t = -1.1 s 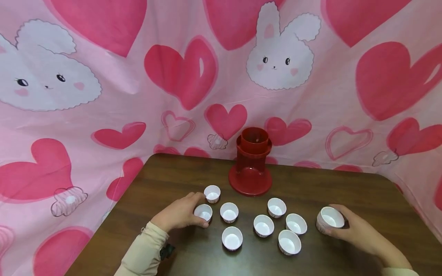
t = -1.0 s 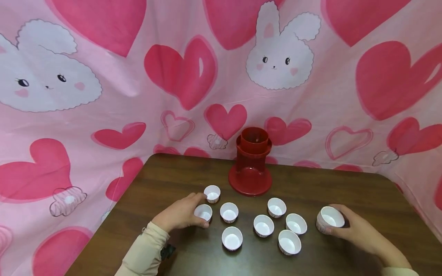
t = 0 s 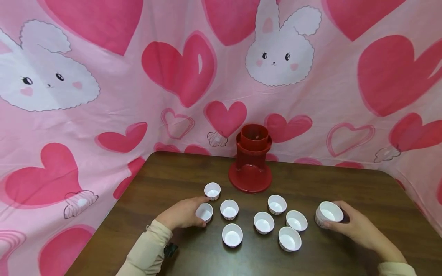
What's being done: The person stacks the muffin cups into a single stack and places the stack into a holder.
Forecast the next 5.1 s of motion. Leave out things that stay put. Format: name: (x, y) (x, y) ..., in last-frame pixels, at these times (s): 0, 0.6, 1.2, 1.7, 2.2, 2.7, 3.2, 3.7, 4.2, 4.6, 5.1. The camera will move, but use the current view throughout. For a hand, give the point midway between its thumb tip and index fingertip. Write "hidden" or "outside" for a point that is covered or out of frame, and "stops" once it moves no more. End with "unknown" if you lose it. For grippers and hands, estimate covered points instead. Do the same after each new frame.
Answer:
white paper muffin cup: (204, 212) (204, 211) (207, 206) (212, 202) (217, 196) (227, 192) (237, 187) (250, 185) (268, 180) (291, 184) (312, 190)
left hand: (207, 215) (207, 214) (209, 209) (213, 204) (219, 198) (231, 194) (240, 189) (253, 187) (272, 182) (295, 186) (319, 194)

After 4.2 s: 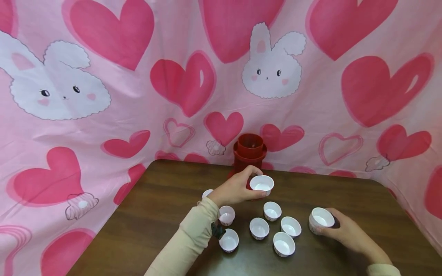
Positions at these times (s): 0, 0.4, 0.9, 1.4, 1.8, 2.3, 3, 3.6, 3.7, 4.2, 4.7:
white paper muffin cup: (262, 185) (283, 189) (304, 196) (316, 206) (318, 211) (323, 212) (325, 216) stops
left hand: (265, 186) (286, 191) (309, 198) (320, 208) (322, 213) (328, 214) (329, 217) (325, 221) (324, 222) (324, 218) (309, 212)

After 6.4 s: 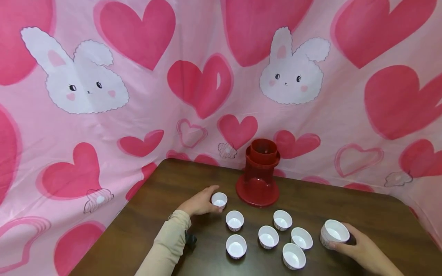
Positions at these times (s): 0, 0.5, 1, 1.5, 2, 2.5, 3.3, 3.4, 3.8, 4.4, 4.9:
white paper muffin cup: (219, 201) (219, 200) (219, 200) (221, 194) (225, 192) (228, 193) (231, 193) (231, 193) (240, 192) (264, 193) (300, 199)
left hand: (220, 200) (221, 203) (221, 202) (223, 196) (228, 194) (231, 196) (234, 194) (235, 194) (243, 193) (269, 194) (305, 200)

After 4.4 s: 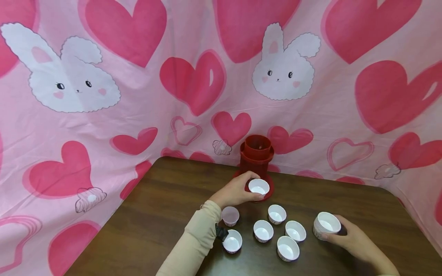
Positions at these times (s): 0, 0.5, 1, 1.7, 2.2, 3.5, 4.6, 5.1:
white paper muffin cup: (258, 188) (293, 193) (316, 207) (330, 216) (330, 223) stops
left hand: (263, 190) (298, 194) (320, 210) (335, 219) (336, 228) (290, 231) (237, 236) (239, 241)

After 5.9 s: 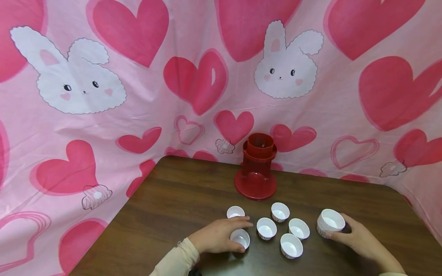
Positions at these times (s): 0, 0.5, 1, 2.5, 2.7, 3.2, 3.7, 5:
white paper muffin cup: (240, 240) (240, 246) (241, 249) (279, 217) (290, 214) (314, 206) (330, 212) (333, 221)
left hand: (249, 240) (246, 250) (246, 254) (282, 220) (294, 216) (319, 207) (336, 216) (332, 230)

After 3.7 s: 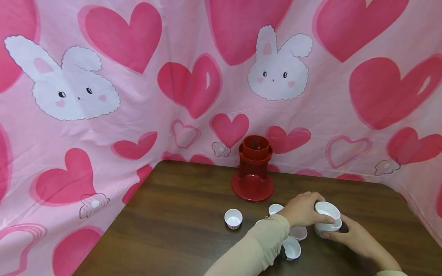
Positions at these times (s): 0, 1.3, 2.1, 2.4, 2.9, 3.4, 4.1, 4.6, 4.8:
white paper muffin cup: (327, 212) (330, 220) stops
left hand: (332, 215) (329, 229) (282, 216) (262, 220) (241, 219) (235, 224) (236, 226) (238, 217) (240, 214)

